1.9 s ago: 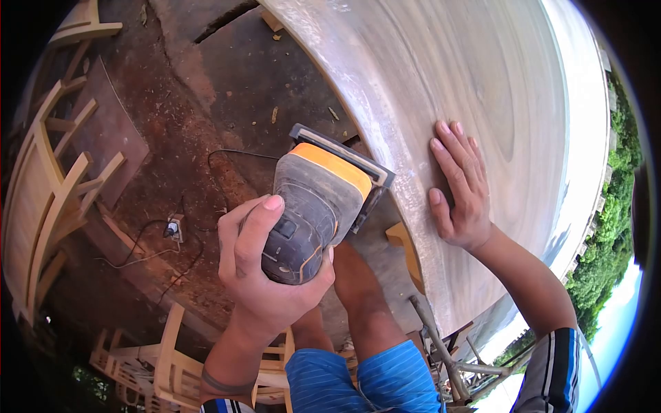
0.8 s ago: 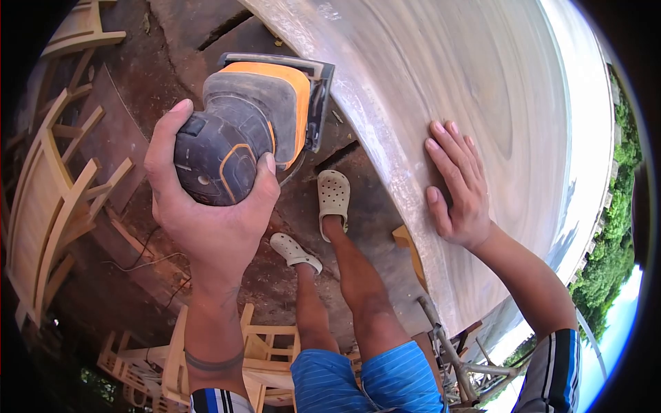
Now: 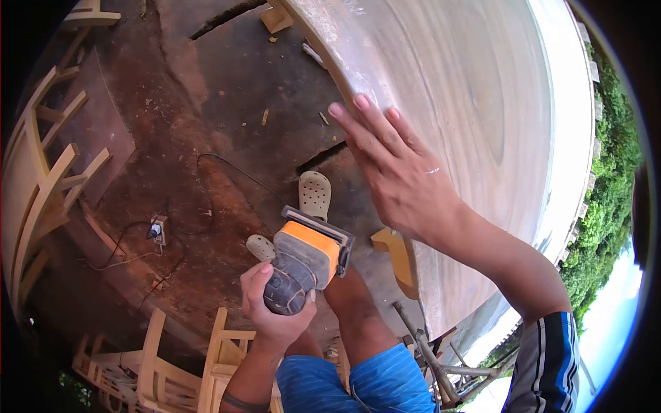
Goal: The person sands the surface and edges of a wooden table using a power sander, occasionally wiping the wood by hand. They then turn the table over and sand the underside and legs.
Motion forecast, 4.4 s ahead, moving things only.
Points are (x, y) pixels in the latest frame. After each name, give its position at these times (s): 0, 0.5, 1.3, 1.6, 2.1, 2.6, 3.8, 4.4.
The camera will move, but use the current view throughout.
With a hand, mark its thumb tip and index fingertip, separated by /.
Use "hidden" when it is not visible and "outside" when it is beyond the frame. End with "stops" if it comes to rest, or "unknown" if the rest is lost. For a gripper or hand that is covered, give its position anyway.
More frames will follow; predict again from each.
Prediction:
orange and black power sander: (304, 260) (243, 272) (346, 303) (377, 303) (410, 336) (415, 335) (420, 340) (370, 319)
left hand: (308, 293)/(270, 267) (243, 299)/(191, 277) (339, 326)/(299, 294) (366, 317)/(344, 302) (399, 349)/(408, 346) (408, 345)/(407, 345) (417, 348)/(419, 345) (366, 332)/(335, 322)
right hand: (372, 176)/(349, 134) (368, 145)/(341, 102) (436, 329)/(457, 316) (464, 260)/(483, 241) (476, 234)/(493, 212) (477, 235)/(492, 214) unknown

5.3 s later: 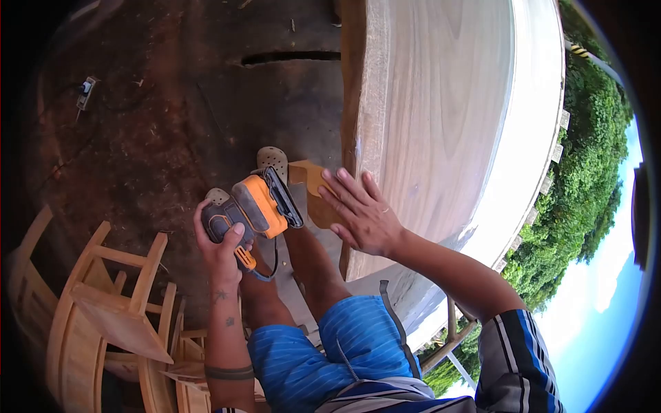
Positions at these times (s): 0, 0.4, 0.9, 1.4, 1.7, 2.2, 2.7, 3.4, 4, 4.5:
orange and black power sander: (251, 210) (297, 204) (304, 153) (310, 183) (306, 148) (303, 128) (306, 161) (308, 145) (311, 155) (339, 168)
left hand: (239, 225)/(210, 199) (287, 222)/(261, 182) (293, 164)/(271, 124) (296, 199)/(274, 155) (292, 159)/(271, 121) (291, 139)/(270, 101) (294, 176)/(270, 131) (302, 178)/(273, 119) (303, 192)/(286, 134) (324, 215)/(367, 160)
right hand: (331, 226)/(320, 188) (389, 48)/(406, 20) (389, 53)/(401, 24) (387, 52)/(401, 25) unknown

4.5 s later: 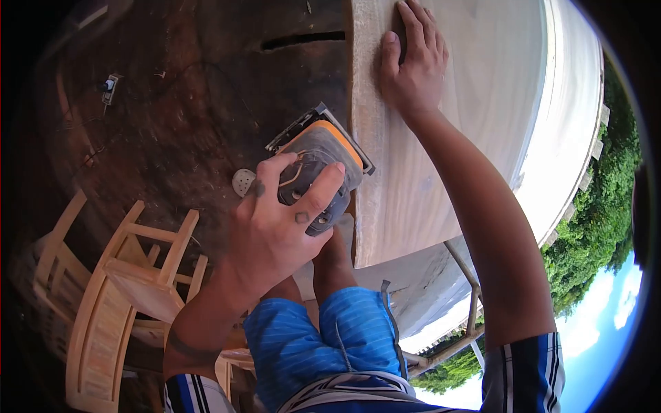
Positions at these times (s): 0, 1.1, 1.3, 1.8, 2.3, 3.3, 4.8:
orange and black power sander: (320, 170) (321, 250) (313, 226) (316, 235) (325, 257) (352, 248) (357, 242)
left hand: (312, 214)/(340, 166) (319, 267)/(293, 241) (313, 245)/(284, 214) (314, 253)/(289, 221) (325, 279)/(337, 266) (343, 276)/(377, 251) (346, 254)/(353, 231)
right hand: (394, 33)/(407, 1) (395, 27)/(405, 0) (397, 27)/outside (398, 24)/outside (396, 30)/(408, 4) (417, 74)/(431, 45) (420, 162)/(430, 137)

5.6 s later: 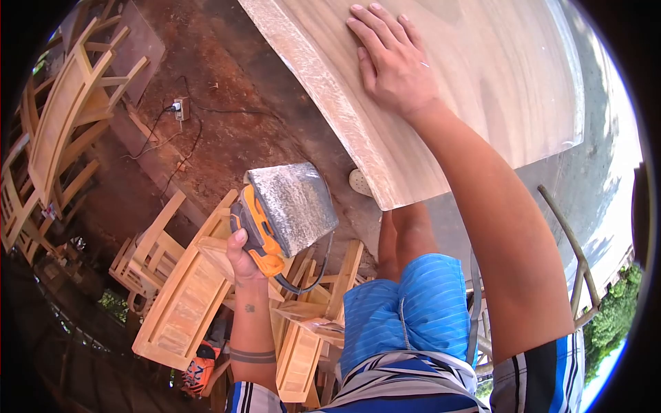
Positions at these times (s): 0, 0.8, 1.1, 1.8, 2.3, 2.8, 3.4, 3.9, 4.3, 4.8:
orange and black power sander: (277, 217) (348, 200) (339, 181) (350, 182) (356, 192) (357, 196) (362, 201) (270, 187) (303, 183) (288, 171)
left hand: (238, 230)/(253, 198) (357, 241)/(357, 212) (351, 230)/(369, 193) (362, 217)/(387, 202) (367, 223)/(393, 215) (367, 228)/(393, 218) (374, 230)/(399, 219) (253, 201)/(236, 176) (271, 193)/(292, 186) (258, 176)/(275, 171)
right hand: (366, 51)/(356, 18) (363, 48)/(347, 19) (365, 49)/(353, 18) (365, 47)/(352, 17) (364, 46)/(349, 17) (359, 46)/(342, 21) unknown

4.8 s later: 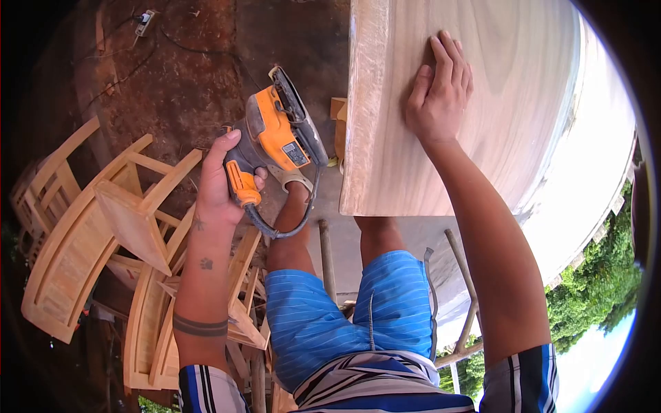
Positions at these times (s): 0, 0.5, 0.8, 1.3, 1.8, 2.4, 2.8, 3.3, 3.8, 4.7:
orange and black power sander: (270, 137) (298, 164) (298, 135) (298, 165) (294, 164) (293, 140) (274, 198) (207, 183) (229, 173) (274, 177)
left hand: (233, 128)/(251, 131) (286, 171)/(272, 135) (285, 139)/(272, 107) (288, 172)/(277, 136) (287, 188)/(261, 141) (292, 175)/(266, 120) (270, 224)/(249, 181) (202, 206)/(168, 171) (222, 196)/(184, 155) (266, 202)/(225, 156)
right hand: (426, 64)/(432, 35) (426, 67)/(431, 37) (425, 66)/(430, 37) (425, 66)/(430, 36) (426, 67)/(431, 38) (425, 66)/(432, 36) (402, 76)/(411, 40) (347, 197)/(323, 167) (339, 240)/(327, 220) (403, 158)/(406, 118)

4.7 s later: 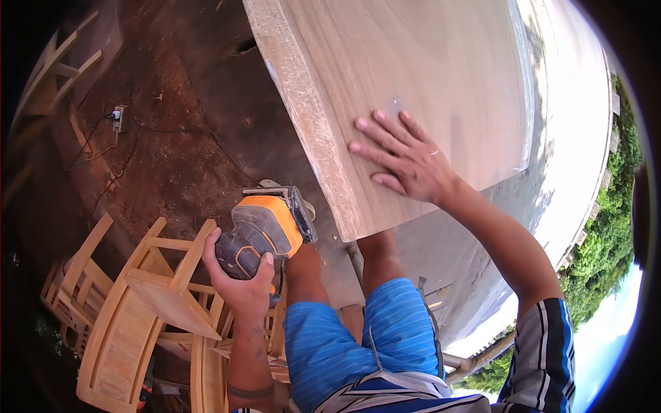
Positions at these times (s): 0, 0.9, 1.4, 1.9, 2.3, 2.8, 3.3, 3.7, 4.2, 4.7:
orange and black power sander: (263, 231) (400, 132) (436, 114) (438, 44) (449, 82) (429, 123) (438, 92) (441, 16) (475, 96) (506, 31)
left hand: (264, 256)/(215, 227) (386, 176)/(413, 104) (426, 143)/(441, 76) (434, 61)/outside (441, 101)/(455, 34) (419, 145)/(430, 76) (429, 115)/(438, 45) (438, 31)/outside (462, 106)/(491, 55) (510, 33)/outside
right hand: (377, 167)/(362, 129) (499, 90)/(512, 76) stops

